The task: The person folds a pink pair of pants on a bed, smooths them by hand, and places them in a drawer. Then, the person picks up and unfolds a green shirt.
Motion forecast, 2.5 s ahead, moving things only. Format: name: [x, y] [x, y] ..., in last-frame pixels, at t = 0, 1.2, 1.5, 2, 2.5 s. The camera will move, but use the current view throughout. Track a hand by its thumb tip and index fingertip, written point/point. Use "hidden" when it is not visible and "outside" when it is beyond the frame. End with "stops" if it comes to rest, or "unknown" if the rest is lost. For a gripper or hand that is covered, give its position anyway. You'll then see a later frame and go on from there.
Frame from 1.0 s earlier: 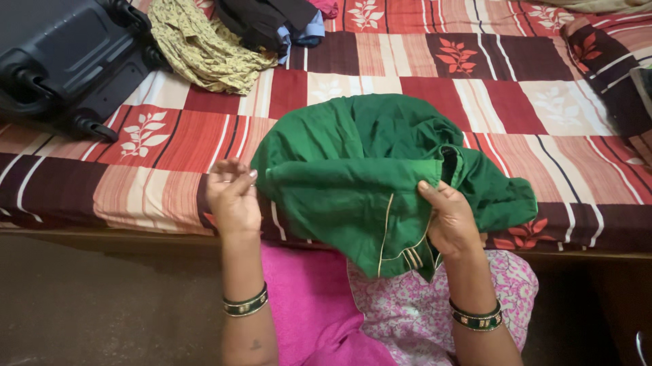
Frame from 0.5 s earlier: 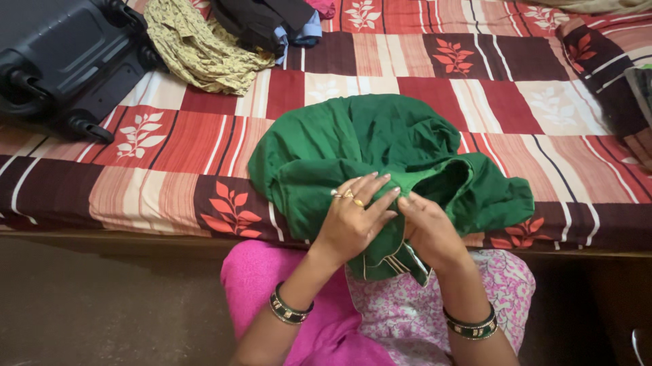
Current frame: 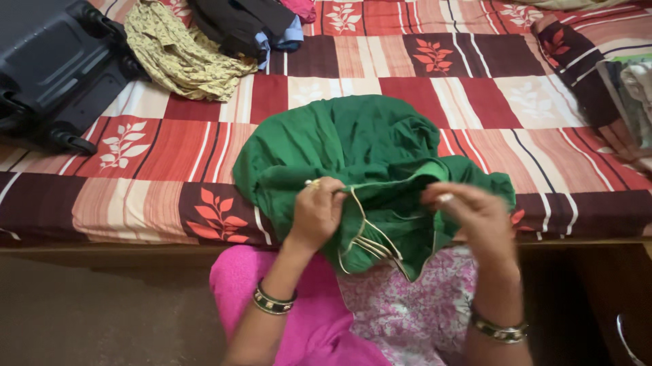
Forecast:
green shirt with gold piping: [359, 178] [350, 169] [352, 166] [354, 171] [350, 223]
left hand: [345, 190]/[341, 185] [236, 134]/[227, 134] [234, 133]/[232, 135] [273, 188]/[247, 141] [300, 248]/[316, 230]
right hand: [444, 201]/[436, 192] [451, 164]/[449, 156] [516, 113]/[501, 117] [447, 183]/[453, 135] [359, 201]/[371, 181]

